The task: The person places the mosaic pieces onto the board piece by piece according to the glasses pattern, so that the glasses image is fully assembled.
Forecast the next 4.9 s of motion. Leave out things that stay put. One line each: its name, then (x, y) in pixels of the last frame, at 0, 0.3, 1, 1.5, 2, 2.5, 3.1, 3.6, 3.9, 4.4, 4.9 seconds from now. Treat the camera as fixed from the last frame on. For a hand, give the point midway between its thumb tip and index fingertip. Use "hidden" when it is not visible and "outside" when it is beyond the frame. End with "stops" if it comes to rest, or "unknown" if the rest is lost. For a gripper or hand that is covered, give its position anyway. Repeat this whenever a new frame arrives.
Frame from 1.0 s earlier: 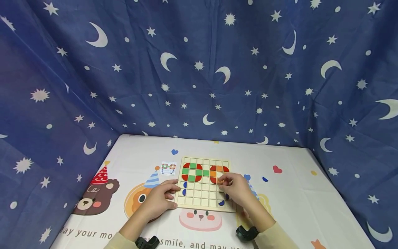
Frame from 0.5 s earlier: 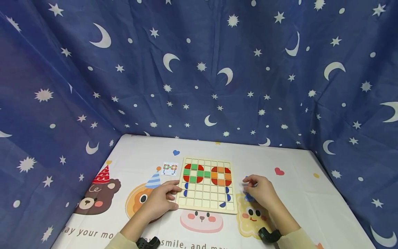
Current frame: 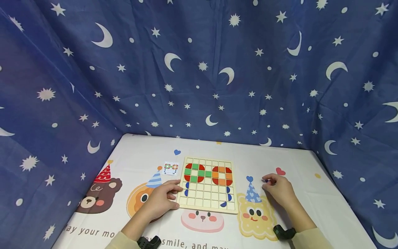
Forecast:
blue semicircle mosaic piece: (264, 181) (268, 181) (258, 183) (236, 187) (210, 195) (192, 199) (190, 201) stops
right hand: (262, 183) (266, 182) (258, 185) (236, 189) (210, 197) (192, 202) stops

